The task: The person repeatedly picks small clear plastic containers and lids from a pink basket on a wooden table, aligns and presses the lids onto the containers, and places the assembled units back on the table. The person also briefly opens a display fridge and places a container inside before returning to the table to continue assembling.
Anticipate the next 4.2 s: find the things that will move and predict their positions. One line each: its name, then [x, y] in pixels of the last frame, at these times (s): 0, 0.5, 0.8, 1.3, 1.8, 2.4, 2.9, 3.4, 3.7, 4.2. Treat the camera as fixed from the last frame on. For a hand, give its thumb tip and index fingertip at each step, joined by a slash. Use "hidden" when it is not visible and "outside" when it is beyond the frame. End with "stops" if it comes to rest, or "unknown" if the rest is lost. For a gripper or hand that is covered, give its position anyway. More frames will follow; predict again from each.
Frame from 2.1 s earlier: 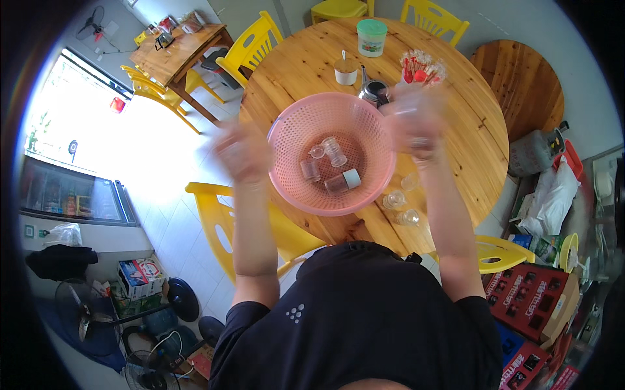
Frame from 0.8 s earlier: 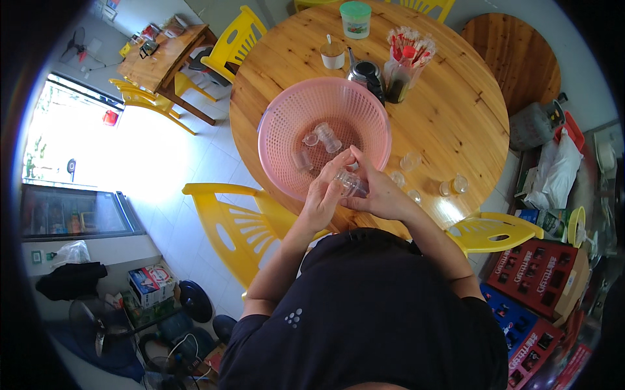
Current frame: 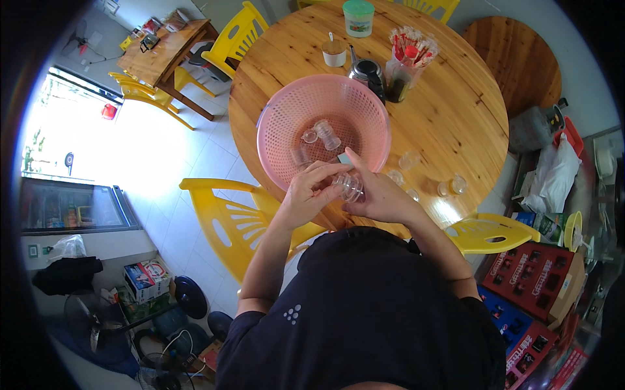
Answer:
clear plastic jar: [353, 189] [395, 195] [392, 188] [339, 155] [326, 183] [297, 153] stops
clear plastic lid: [342, 183] [243, 170] [296, 181] [301, 168] [307, 177] [281, 168] [261, 161] [317, 188] [348, 184] [360, 202]
clear plastic jar: [408, 161] [408, 161] [408, 161] [408, 161] [408, 161] [408, 161] [410, 160] [416, 158] [375, 196] [372, 203]
left hand: [336, 189]/[343, 170] [245, 164]/[254, 151] [277, 171]/[301, 162] [298, 152]/[307, 159] [321, 173]/[317, 167] [301, 152]/[293, 151] [252, 147]/[263, 146] [306, 178]/[320, 170] [347, 187]/[352, 167] [370, 220]/[367, 178]
right hand: [347, 207]/[351, 150] [384, 215]/[389, 162] [385, 217]/[385, 155] [328, 170]/[338, 138] [321, 198]/[327, 146] [428, 153]/[429, 155] [408, 168]/[415, 151] [401, 171]/[402, 156] [363, 214]/[361, 194] [362, 224]/[358, 204]

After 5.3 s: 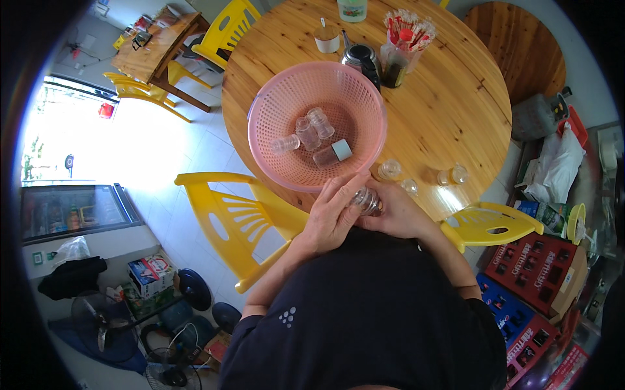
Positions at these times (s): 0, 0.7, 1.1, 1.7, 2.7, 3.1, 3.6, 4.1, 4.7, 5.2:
clear plastic lid: [361, 199] [354, 199] [321, 175] [373, 190] [418, 139] stops
clear plastic jar: [369, 203] [366, 202] [372, 200] [379, 197] [414, 142] stops
clear plastic jar: [321, 124] [321, 124] [321, 124] [321, 124] [332, 123] [359, 141] [357, 182] [373, 192] [368, 190] [386, 173]
clear plastic lid: [316, 115] [316, 115] [316, 115] [316, 115] [332, 117] [358, 129] [350, 177] [278, 151] [328, 177] [289, 156]
left hand: [351, 205]/[359, 176] [354, 208]/[358, 178] [323, 182]/[324, 159] [378, 220]/[370, 171] [335, 133]/[319, 104] [361, 159]/[347, 122] [342, 163]/[349, 151] [244, 129]/[280, 130] [313, 169]/[336, 144] [264, 139]/[308, 133]
right hand: [355, 221]/[354, 196] [355, 222]/[357, 198] [366, 216]/[371, 192] [366, 214]/[360, 181] [411, 143]/[433, 128] [361, 157]/[361, 130] [343, 195]/[348, 157] [364, 211]/[372, 169] [356, 210]/[367, 170] [400, 149]/[362, 152]

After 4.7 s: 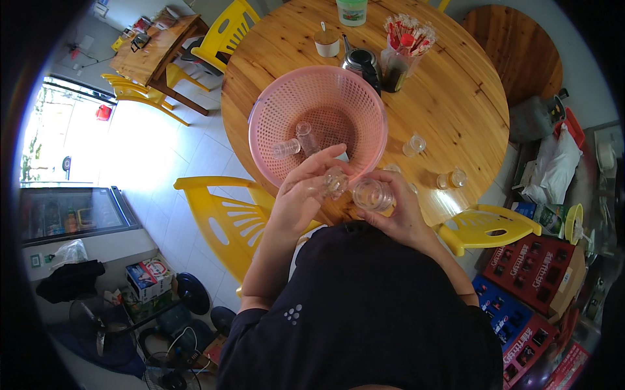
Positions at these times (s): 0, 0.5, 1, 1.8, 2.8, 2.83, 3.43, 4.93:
clear plastic jar: [373, 195] [391, 178] [370, 175] [342, 181] [360, 213] [360, 213] [364, 218] [377, 226]
clear plastic lid: [334, 182] [296, 161] [219, 162] hidden [352, 203] [352, 204] [354, 205] [362, 229]
left hand: [318, 175]/[339, 149] [269, 144]/[312, 139] [215, 153]/[245, 133] [303, 156]/[304, 148] [340, 193]/[348, 181] [340, 195]/[349, 182] [358, 217]/[352, 179] [361, 239]/[374, 209]
right hand: [359, 214]/[370, 175] [403, 154]/[365, 157] [366, 148]/[330, 146] [327, 195]/[335, 169] [345, 219]/[350, 182] [344, 219]/[349, 183] [349, 222]/[353, 183] [372, 242]/[363, 218]

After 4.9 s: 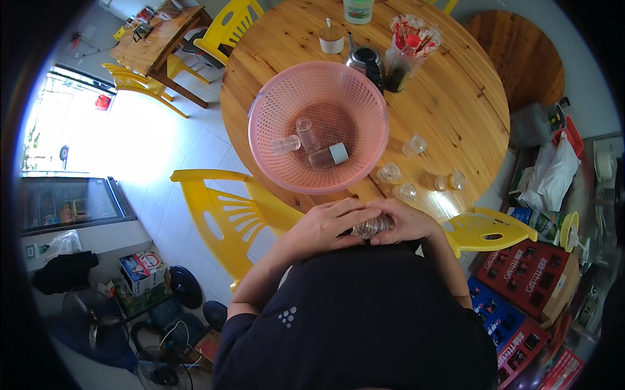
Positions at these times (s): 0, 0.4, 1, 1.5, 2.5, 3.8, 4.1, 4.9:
clear plastic jar: [286, 145] [286, 145] [286, 145] [286, 145] [286, 145] [320, 171] [330, 175] [327, 173]
clear plastic jar: [377, 225] [392, 221] [376, 177] [377, 219] [431, 174] [361, 159] [358, 164] [353, 159]
clear plastic lid: [362, 228] [324, 208] [295, 162] [289, 135] [331, 211] hidden hidden hidden
left hand: [359, 238]/[374, 209] [327, 224]/[324, 189] [294, 168]/[294, 155] [288, 121]/[296, 120] [343, 216]/[344, 206] [304, 153]/[305, 153] [319, 155]/[321, 155] [315, 154]/[318, 154]
right hand: [370, 241]/[362, 217] [386, 242]/[382, 219] [363, 190]/[372, 164] [372, 219]/[364, 199] [420, 180]/[432, 162] [371, 146]/[354, 144] [370, 150]/[350, 150] [359, 146]/[344, 144]

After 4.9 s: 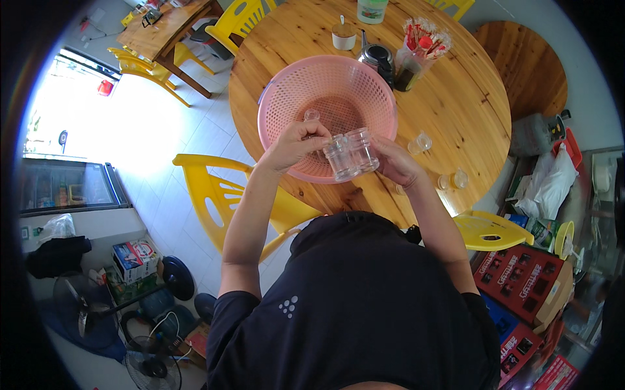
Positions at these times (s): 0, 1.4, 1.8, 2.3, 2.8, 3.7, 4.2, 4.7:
clear plastic jar: [341, 159] [328, 131] stops
clear plastic jar: [362, 150] [341, 175] [346, 184] [358, 190] [360, 192] [355, 196] [367, 220] [378, 193]
clear plastic lid: hidden [331, 168] [332, 176] [345, 175] [341, 175] [342, 187] [355, 200] [366, 173]
left hand: [326, 142]/[329, 143] [320, 146]/[340, 142] [318, 158]/[343, 150] [335, 170]/[343, 154] [332, 171]/[339, 157] [334, 183]/[344, 166] [348, 192]/[357, 179] [351, 183]/[363, 162]
right hand: [370, 137]/[354, 135] [330, 184]/[339, 142] [332, 190]/[343, 145] [351, 184]/[340, 157] [355, 194]/[353, 156] [344, 207]/[355, 160] [368, 199]/[344, 187] [387, 172]/[350, 185]

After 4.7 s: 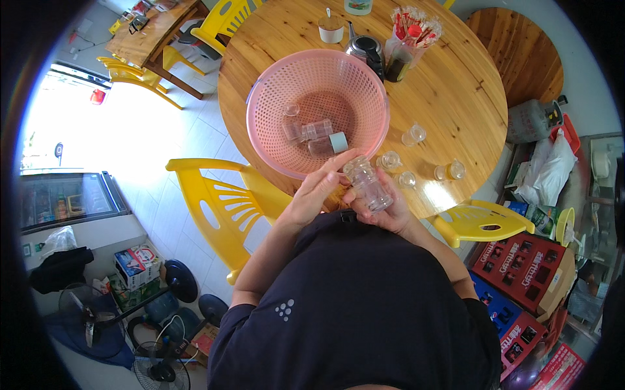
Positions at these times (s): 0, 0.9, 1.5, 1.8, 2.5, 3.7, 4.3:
clear plastic jar: [371, 189] [378, 202] [375, 200] [378, 191] [373, 196] [385, 191] [350, 131]
clear plastic lid: [357, 169] [373, 175] [370, 174] [370, 165] [369, 186] [347, 183] [319, 207]
left hand: [342, 181]/[354, 158] [379, 232]/[361, 162] [379, 231]/[358, 163] [369, 225]/[346, 149] [357, 179]/[362, 161] [326, 168]/[352, 163] [323, 184]/[328, 191]
right hand: [380, 166]/[343, 181] [399, 170]/[373, 159] [395, 165]/[368, 158] [391, 169]/[379, 139] [363, 212]/[378, 146] [371, 208]/[380, 170] [347, 143]/[352, 113]

